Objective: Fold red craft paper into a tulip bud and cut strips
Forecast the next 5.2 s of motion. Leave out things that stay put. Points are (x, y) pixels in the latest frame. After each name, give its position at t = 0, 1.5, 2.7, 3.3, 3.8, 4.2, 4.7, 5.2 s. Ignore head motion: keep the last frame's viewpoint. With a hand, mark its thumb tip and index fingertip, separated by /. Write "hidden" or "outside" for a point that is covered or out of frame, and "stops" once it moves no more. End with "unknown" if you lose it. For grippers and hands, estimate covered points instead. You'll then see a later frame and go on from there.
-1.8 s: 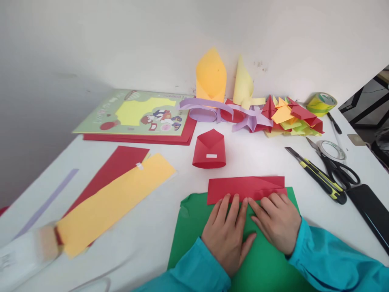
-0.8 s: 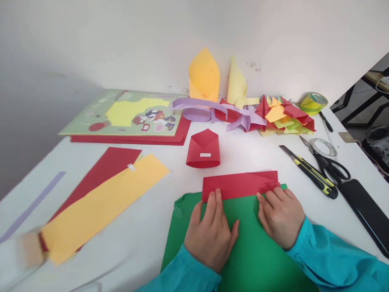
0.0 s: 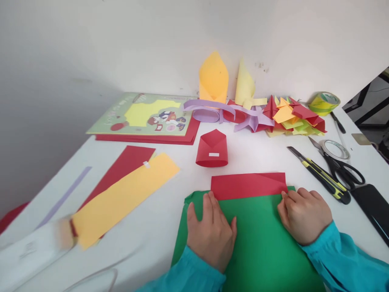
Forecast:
folded red paper strip: (249, 186) (248, 184) (245, 188) (247, 193) (259, 186) (264, 179) (257, 186) (246, 199)
left hand: (231, 215)/(218, 196) (244, 202)/(247, 195) (246, 201)/(250, 202) (253, 211)/(258, 208) (235, 198)/(242, 199) (221, 190)/(228, 194) (228, 198)/(231, 202) (249, 224)/(257, 218)
right hand: (282, 196)/(287, 207) (260, 195)/(257, 193) (265, 203)/(261, 199) (267, 213)/(257, 205) (278, 200)/(269, 197) (288, 197)/(278, 192) (283, 199)/(273, 193) (271, 222)/(256, 213)

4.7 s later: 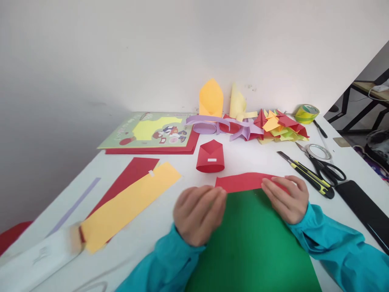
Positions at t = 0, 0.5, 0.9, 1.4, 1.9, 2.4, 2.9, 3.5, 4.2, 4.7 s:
folded red paper strip: (248, 182) (239, 194) (234, 189) (222, 183) (235, 192) (246, 188) (254, 176) (253, 176) (245, 188) (242, 190)
left hand: (223, 193)/(226, 194) (242, 214)/(249, 209) (233, 203)/(238, 202) (223, 195)/(228, 195) (242, 214)/(249, 208) (235, 205)/(241, 201) (218, 188)/(223, 189) (217, 188)/(220, 191) (240, 205)/(246, 201) (241, 211)/(248, 204)
right hand: (271, 192)/(262, 188) (261, 212)/(249, 206) (266, 198)/(258, 195) (276, 179)/(274, 179) (261, 213)/(248, 204) (265, 203)/(256, 199) (275, 189)/(268, 186) (276, 188)/(269, 184) (263, 202)/(254, 198) (262, 208)/(249, 201)

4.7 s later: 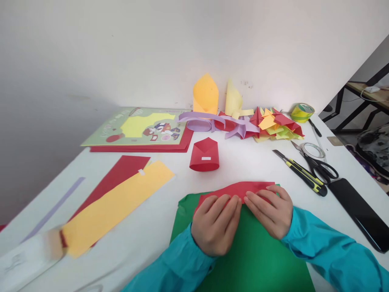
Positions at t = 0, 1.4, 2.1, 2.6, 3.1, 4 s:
folded red paper strip: (237, 190) (241, 191) (250, 176) (236, 165) (235, 171) (240, 190)
black and yellow utility knife: (302, 174) (302, 174) (302, 174) (302, 174) (302, 174) (297, 166)
left hand: (236, 211)/(243, 204) (234, 212)/(240, 207) (210, 188)/(214, 189) (194, 180)/(199, 180) (191, 188)/(195, 191) (249, 200)/(250, 193)
right hand: (257, 208)/(244, 201) (260, 211)/(248, 203) (271, 188)/(265, 184) (279, 174)/(276, 170) (281, 179)/(281, 179) (292, 173)/(297, 164)

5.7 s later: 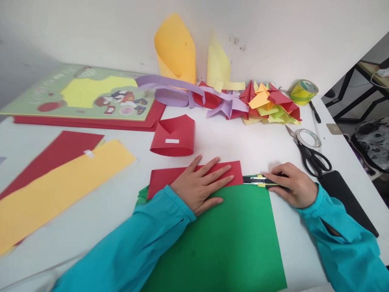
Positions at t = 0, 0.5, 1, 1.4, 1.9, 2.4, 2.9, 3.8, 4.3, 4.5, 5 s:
folded red paper strip: (197, 178) (197, 178) (196, 178) (196, 178) (196, 178) (196, 178) (196, 178) (200, 178) (205, 178) stops
black and yellow utility knife: (265, 181) (267, 182) (267, 183) (266, 188) (264, 189) (262, 190) (258, 195) (261, 188) (262, 186) (260, 185) (258, 189)
right hand: (271, 187)/(263, 175) (274, 189)/(265, 179) (272, 190)/(264, 178) (272, 194)/(263, 184) (269, 195)/(261, 185) (267, 196)/(259, 184) (266, 200)/(258, 189) (267, 193)/(261, 181) (268, 191)/(261, 180) (267, 191)/(260, 181) (265, 195)/(257, 184)

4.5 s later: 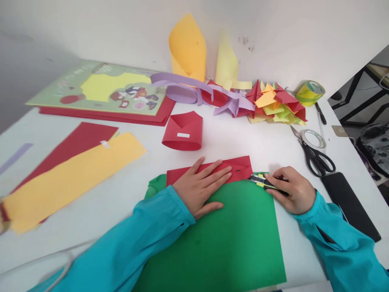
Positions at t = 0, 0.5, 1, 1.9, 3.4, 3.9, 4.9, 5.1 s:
folded red paper strip: (210, 172) (210, 172) (210, 173) (216, 171) hidden hidden (223, 170) (224, 170)
black and yellow utility knife: (264, 182) (262, 185) (261, 185) (265, 183) (266, 184) (264, 184) (258, 185) (254, 186)
right hand: (270, 188)/(263, 178) (268, 191)/(261, 180) (268, 192)/(260, 181) (270, 190)/(263, 179) (272, 189)/(265, 179) (270, 190)/(262, 180) (264, 193)/(256, 182) (262, 194)/(254, 183)

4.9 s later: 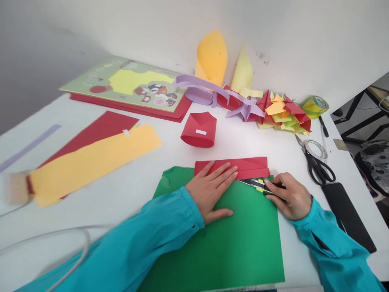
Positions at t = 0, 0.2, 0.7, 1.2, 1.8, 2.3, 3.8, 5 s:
folded red paper strip: (232, 169) (232, 169) (239, 169) (241, 168) (240, 168) (240, 169) (244, 166) (246, 165)
left hand: (233, 213)/(238, 173) (233, 213)/(238, 173) (232, 211)/(239, 175) (227, 211)/(235, 176) (227, 211)/(236, 178) (226, 212)/(235, 177) (222, 206)/(233, 180) (223, 205)/(233, 177)

